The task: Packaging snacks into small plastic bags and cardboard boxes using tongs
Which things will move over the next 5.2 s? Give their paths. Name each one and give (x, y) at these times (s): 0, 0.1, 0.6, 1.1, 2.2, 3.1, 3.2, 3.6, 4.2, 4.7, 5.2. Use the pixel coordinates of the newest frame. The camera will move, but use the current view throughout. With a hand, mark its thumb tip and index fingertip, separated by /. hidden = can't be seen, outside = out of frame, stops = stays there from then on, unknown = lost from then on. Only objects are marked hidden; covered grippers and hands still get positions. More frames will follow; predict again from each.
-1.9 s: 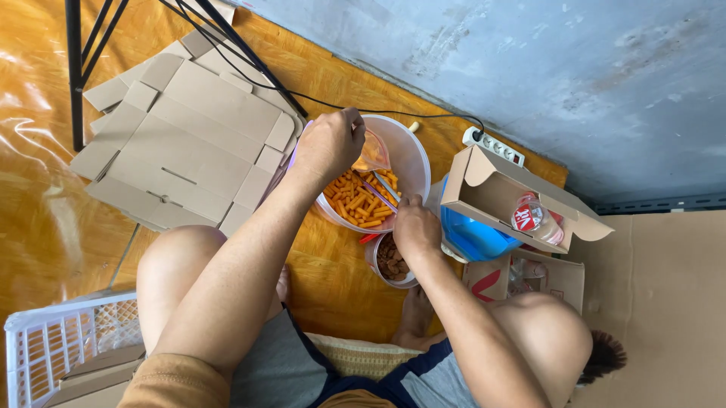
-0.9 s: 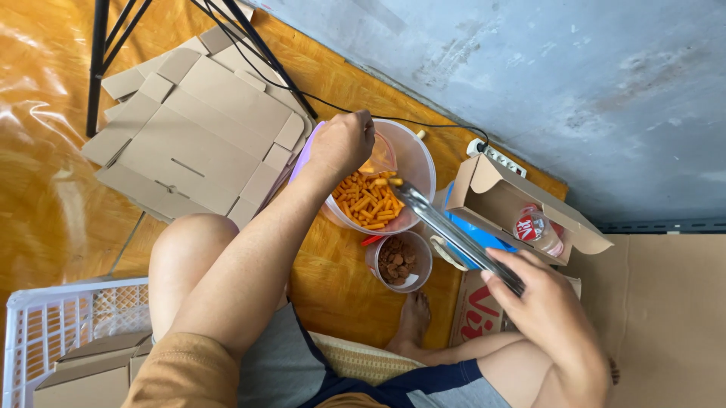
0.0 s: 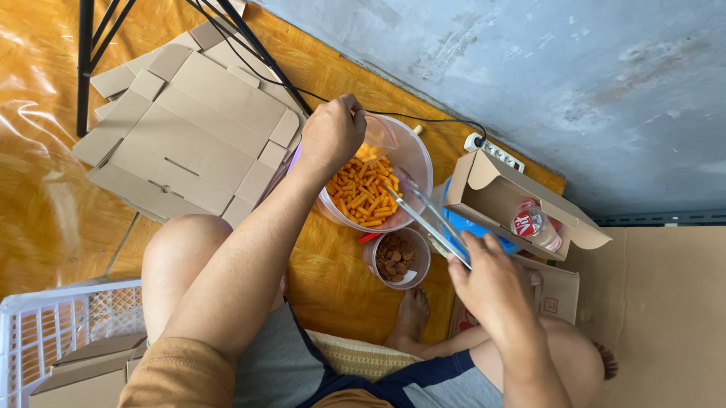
metal tongs: (433, 222) (411, 216) (392, 192) (388, 189) (373, 197) (373, 193) (370, 189) (373, 190) (372, 189) (371, 188) (387, 207)
right hand: (453, 262)/(462, 239) (429, 254)/(440, 234) (397, 220)/(409, 213) (393, 220)/(406, 208) (386, 226)/(395, 212) (386, 208)/(395, 198) (385, 207)/(392, 195) (391, 216)/(394, 202) (387, 218)/(392, 207) (387, 214)/(390, 205) (405, 234)/(405, 218)

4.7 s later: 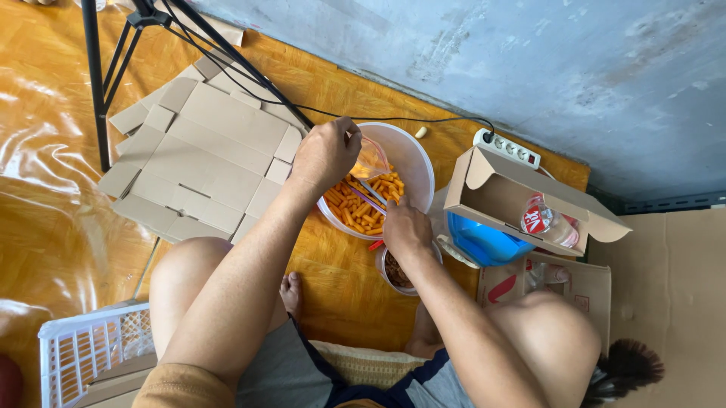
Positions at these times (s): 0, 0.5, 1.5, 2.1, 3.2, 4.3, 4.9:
metal tongs: (372, 197) (387, 215) (446, 213) (416, 216) (378, 179) stops
small clear zip bag of orange snacks: (370, 159) (369, 157) (372, 165) (369, 141) (370, 145) (375, 150) (374, 150)
left hand: (355, 137)/(355, 138) (354, 133)/(354, 136) (357, 140)/(357, 141) (347, 120)/(350, 118) (353, 124)/(356, 124) (359, 128)/(360, 128) (358, 129)/(360, 128)
right hand: (390, 222)/(394, 213) (406, 241)/(407, 225) (476, 257)/(479, 223) (436, 255)/(447, 233) (396, 189)/(395, 190) stops

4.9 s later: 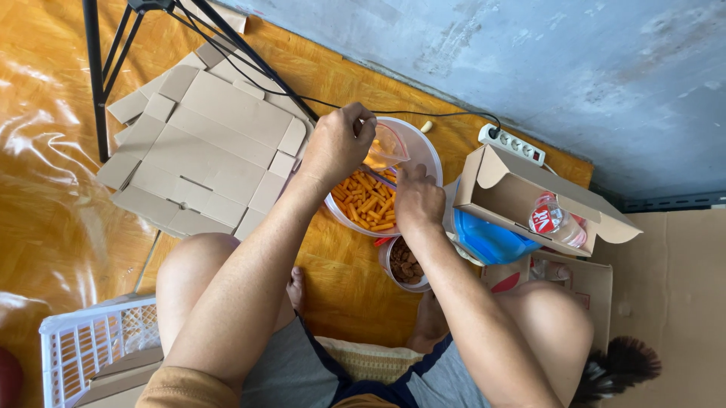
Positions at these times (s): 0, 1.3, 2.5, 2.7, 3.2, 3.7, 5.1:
metal tongs: (385, 178) (390, 182) (471, 223) (472, 221) (485, 248) (404, 209) (399, 201)
small clear zip bag of orange snacks: (386, 147) (385, 146) (390, 168) (391, 168) (389, 156) stops
left hand: (370, 125)/(372, 124) (370, 123)/(371, 122) (382, 142)/(381, 145) (383, 141)/(382, 145) (373, 126)/(371, 132) (374, 127)/(375, 127) (378, 128)/(378, 127)
right hand: (405, 182)/(405, 182) (404, 206)/(410, 191) (506, 268)/(504, 236) (504, 269)/(507, 234) (519, 300)/(522, 258) (423, 240)/(429, 224) (414, 226)/(420, 211)

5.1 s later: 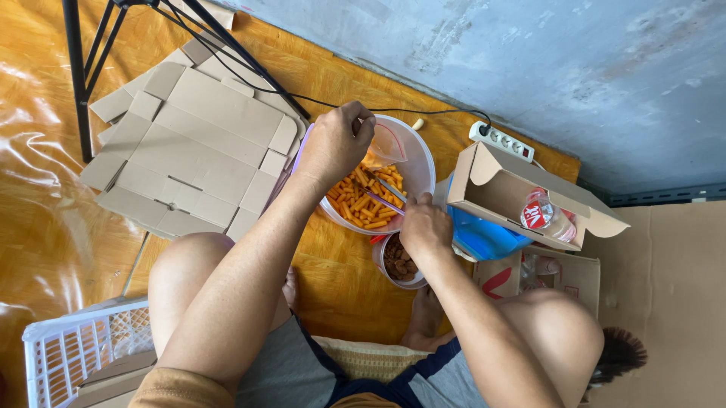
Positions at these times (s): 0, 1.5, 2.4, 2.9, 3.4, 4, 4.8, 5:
metal tongs: (391, 197) (412, 218) (467, 215) (452, 233) (381, 196) (378, 191) (487, 235) (469, 222)
small clear zip bag of orange snacks: (383, 147) (377, 147) (381, 161) (374, 136) (376, 141) (379, 140) (376, 148) (385, 162)
left hand: (370, 125)/(371, 123) (366, 122)/(366, 120) (372, 133)/(371, 140) (359, 107)/(359, 116) (362, 114)/(364, 117) (366, 116)/(366, 116) (367, 120)/(365, 128) (374, 133)/(375, 137)
right hand: (407, 222)/(413, 208) (446, 255)/(442, 231) (505, 263)/(507, 228) (485, 276)/(491, 240) (400, 226)/(407, 209) (402, 220)/(405, 205) (526, 290)/(527, 253) (507, 273)/(512, 236)

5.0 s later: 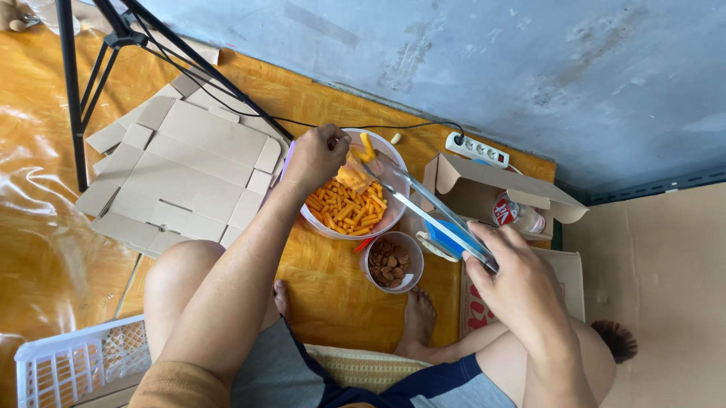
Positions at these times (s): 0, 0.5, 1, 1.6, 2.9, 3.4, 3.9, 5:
metal tongs: (439, 218) (452, 216) (686, 251) (530, 277) (527, 305) stops
small clear zip bag of orange snacks: (356, 168) (355, 168) (358, 147) (371, 160) (465, 199) (471, 196) (488, 208) (483, 233)
left hand: (343, 141)/(346, 146) (344, 138)/(343, 149) (340, 118)/(342, 125) (352, 129)/(352, 139) (488, 189)/(481, 195) (493, 203)/(489, 190) (486, 182)/(494, 181) (444, 224)/(444, 226)
right hand: (469, 256)/(471, 222) (482, 262)/(488, 223) (634, 306)/(663, 303) (500, 293)/(535, 298) (527, 178)/(517, 170) (508, 192)/(513, 182) (527, 197)/(530, 187) (506, 240)/(518, 224)

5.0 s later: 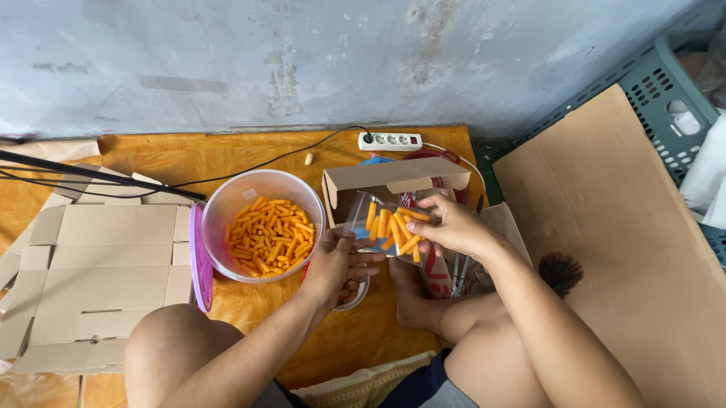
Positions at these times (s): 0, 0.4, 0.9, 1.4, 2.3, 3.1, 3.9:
small clear zip bag of orange snacks: (391, 227) (372, 202) (365, 199) (366, 203) stops
round purple lid: (200, 256) (200, 256) (200, 256) (200, 256) (199, 225) (264, 223) (268, 229)
left hand: (351, 234)/(355, 235) (362, 234)/(347, 217) (332, 225)/(335, 219) (155, 162)/(161, 161) (240, 226)/(234, 224) (301, 262)/(309, 253) (320, 190)/(323, 184)
right hand: (409, 227)/(421, 206) (404, 217)/(415, 191) (364, 218)/(365, 219) (383, 251)/(374, 220) (400, 271)/(386, 239) (438, 220)/(425, 195) (477, 149)/(469, 173)

